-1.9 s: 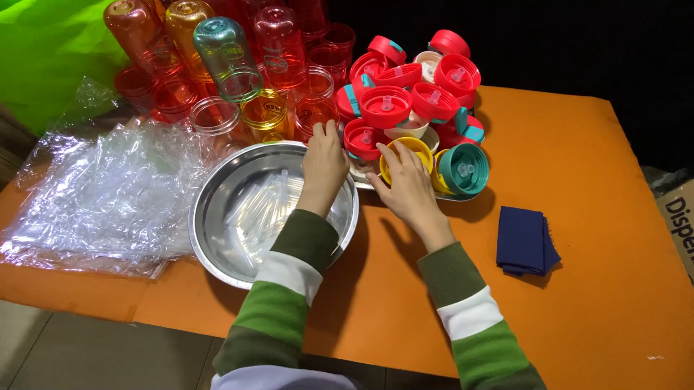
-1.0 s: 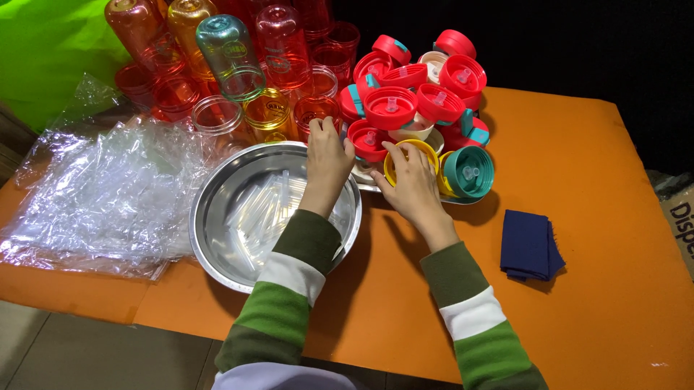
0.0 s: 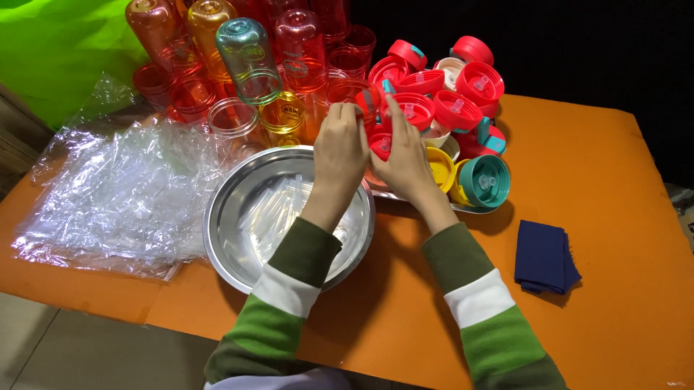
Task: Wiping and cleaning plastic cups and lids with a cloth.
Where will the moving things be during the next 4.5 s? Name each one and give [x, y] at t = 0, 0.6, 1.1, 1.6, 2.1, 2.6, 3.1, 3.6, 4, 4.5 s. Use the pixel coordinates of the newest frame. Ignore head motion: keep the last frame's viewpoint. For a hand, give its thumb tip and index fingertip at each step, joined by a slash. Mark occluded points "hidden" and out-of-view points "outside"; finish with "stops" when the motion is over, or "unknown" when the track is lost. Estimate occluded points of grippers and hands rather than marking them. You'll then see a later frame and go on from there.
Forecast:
translucent red plastic cup: [351, 105] [448, 198] [454, 244] [439, 242] [439, 226] [448, 232] [442, 234] [450, 240] [445, 235] [452, 243]
dark blue cloth: [544, 258] [544, 258] [544, 258] [544, 258] [538, 250] [506, 233] [486, 248] [485, 248] [486, 252] [485, 245]
left hand: [359, 124]/[359, 117] [455, 210]/[446, 175] [475, 252]/[448, 189] [452, 227]/[435, 199] [425, 205]/[416, 184] [450, 223]/[427, 183] [445, 227]/[432, 191] [464, 243]/[443, 198] [460, 235]/[432, 196] [468, 257]/[444, 207]
right hand: [367, 151]/[387, 96] [438, 215]/[470, 149] [448, 260]/[469, 200] [528, 216]/[534, 208] [541, 240]/[536, 228] [513, 237]/[502, 218] [459, 265]/[454, 251] [483, 245]/[475, 213] [443, 261]/[460, 226] [484, 232]/[463, 216]

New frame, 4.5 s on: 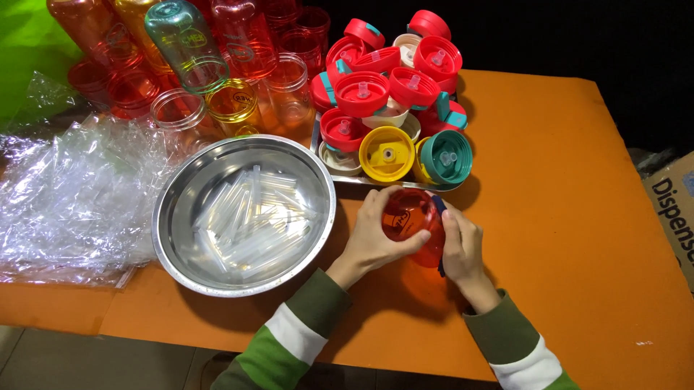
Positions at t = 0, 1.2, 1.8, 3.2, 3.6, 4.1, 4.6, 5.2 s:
dark blue cloth: [440, 222] [445, 228] [440, 222] [442, 212] [436, 229] [448, 219] [453, 223] [457, 220]
left hand: [429, 237]/[404, 188] [416, 227]/[397, 191] [406, 220]/[396, 186] [400, 215]/[392, 184] [395, 207]/[390, 183] [398, 213]/[391, 184] [381, 193]/[400, 183] [390, 205]/[384, 168]
right hand: [446, 210]/[426, 196] [421, 231]/[427, 196] [437, 229]/[438, 193] [445, 213]/[428, 194] [414, 241]/[422, 200] [438, 224]/[425, 197] [396, 246]/[439, 198] [404, 240]/[444, 194]

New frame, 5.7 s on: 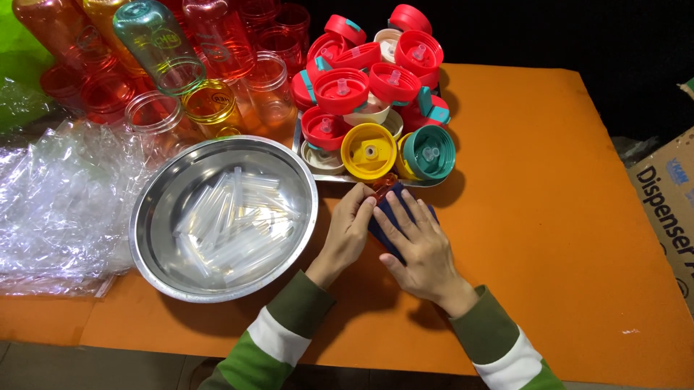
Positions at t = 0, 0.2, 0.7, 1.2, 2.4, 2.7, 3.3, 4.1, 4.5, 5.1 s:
translucent red plastic cup: [390, 211] [388, 217] [393, 240] [388, 239] [393, 242] [383, 239] [388, 242] [381, 237] [381, 235] [390, 244]
dark blue cloth: [397, 220] [391, 220] [409, 210] [408, 215] [416, 228] [389, 223] [416, 239] [407, 224] [402, 225] [407, 222]
left hand: [371, 197]/[381, 204] [376, 204]/[379, 214] [380, 206]/[381, 221] [365, 198]/[366, 223] [362, 197]/[364, 224] [361, 194]/[363, 220] [356, 198]/[360, 222] [348, 196]/[352, 223] [348, 195]/[354, 220] [358, 202]/[362, 231]
right hand: [379, 256]/[372, 209] [396, 235]/[389, 196] [417, 218]/[410, 181] [415, 216]/[406, 183] [417, 216]/[405, 206] [380, 250]/[379, 204] [387, 239]/[391, 194] [384, 245]/[402, 192] [374, 259]/[404, 195] [407, 226]/[382, 207]

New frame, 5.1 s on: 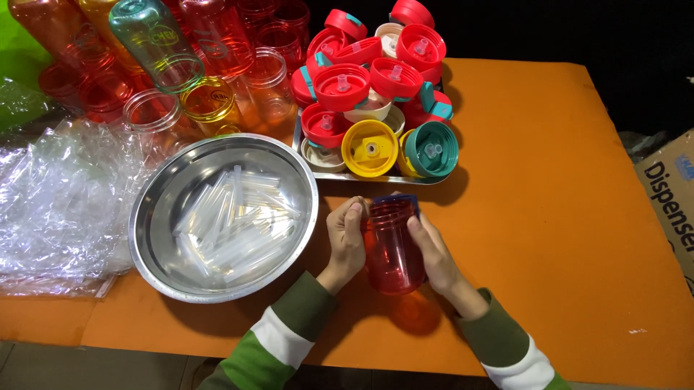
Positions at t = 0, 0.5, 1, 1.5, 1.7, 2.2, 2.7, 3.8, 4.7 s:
translucent red plastic cup: [393, 245] [380, 232] [382, 224] [382, 213] [389, 218] [403, 200] [397, 218] [396, 242] [397, 245]
dark blue cloth: [410, 222] [398, 220] [410, 229] [406, 223] [417, 220] [440, 209] [400, 223] stops
left hand: [359, 202]/[364, 231] [338, 193]/[345, 220] [333, 199]/[346, 222] [370, 192]/[371, 211] [361, 198]/[365, 221] [357, 191]/[371, 186] [372, 201]/[384, 210] [379, 205]/[389, 215] [383, 206]/[392, 215]
right hand: [410, 226]/[384, 207] [367, 266]/[396, 199] [368, 258]/[390, 214] [381, 239]/[403, 198] [394, 243]/[410, 195] [393, 235]/[435, 185] [382, 253]/[375, 208] [398, 247]/[394, 194] [386, 250]/[383, 207]

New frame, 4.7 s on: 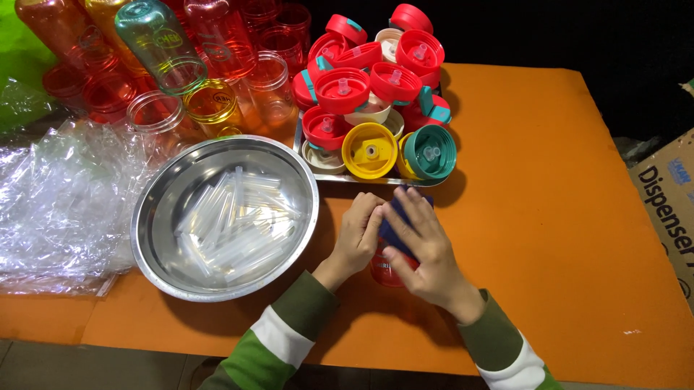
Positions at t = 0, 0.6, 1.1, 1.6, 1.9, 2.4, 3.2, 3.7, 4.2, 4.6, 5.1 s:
translucent red plastic cup: [395, 244] [397, 242] [393, 240] [399, 241] [391, 226] [410, 219] [412, 209] [418, 211] [408, 204] [411, 213] [406, 213]
dark blue cloth: [401, 222] [426, 251] [397, 225] [429, 267] [422, 223] [442, 213] [454, 200] [459, 194] [438, 202] [449, 195] [447, 194]
left hand: [381, 206]/[390, 214] [371, 204]/[385, 211] [383, 209]/[391, 214] [356, 213]/[377, 220] [347, 199]/[364, 204] [382, 191]/[395, 201] [373, 187]/[386, 190] [377, 189]/[390, 194] [369, 185]/[379, 192] stops
right hand: [384, 249]/[381, 207] [407, 226]/[395, 211] [369, 265]/[383, 208] [415, 235]/[390, 212] [399, 244]/[407, 192] [464, 222]/[434, 188] [467, 219]/[455, 179] [466, 209]/[457, 169] [427, 230]/[424, 200] [454, 209]/[441, 168] [456, 207]/[447, 171]

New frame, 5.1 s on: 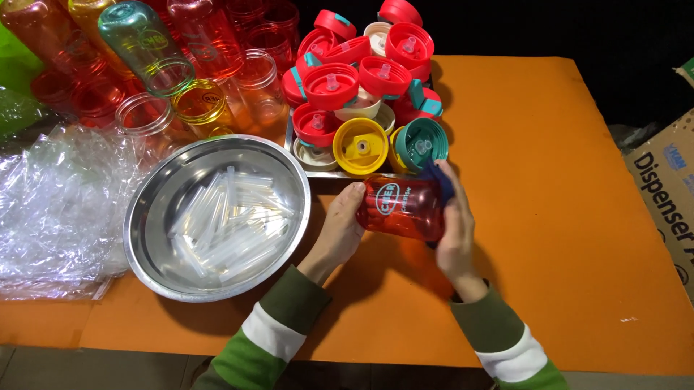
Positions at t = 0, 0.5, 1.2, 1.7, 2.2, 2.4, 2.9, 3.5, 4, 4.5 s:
translucent red plastic cup: [401, 209] [397, 203] [401, 202] [410, 205] [407, 199] [403, 205] [400, 215] [392, 242] [380, 227] [396, 196]
dark blue cloth: [441, 188] [427, 196] [440, 191] [438, 187] [446, 183] [444, 195] [435, 211] [414, 227] [406, 222] [435, 218]
left hand: [363, 180]/[374, 189] [362, 179]/[371, 189] [359, 184]/[374, 186] [389, 209]/[393, 208] [376, 199]/[381, 203] [378, 205]/[382, 207] [383, 216]/[390, 219] [365, 223]/[365, 232] [350, 210]/[351, 221] [364, 194]/[343, 177]
right hand: [450, 202]/[441, 165] [416, 229]/[410, 197] [443, 223]/[443, 177] [432, 203]/[427, 168] [428, 207]/[425, 167] [401, 220]/[395, 185] [407, 218]/[395, 186] [407, 221]/[381, 190] [384, 250]/[391, 192] [389, 229]/[429, 180]

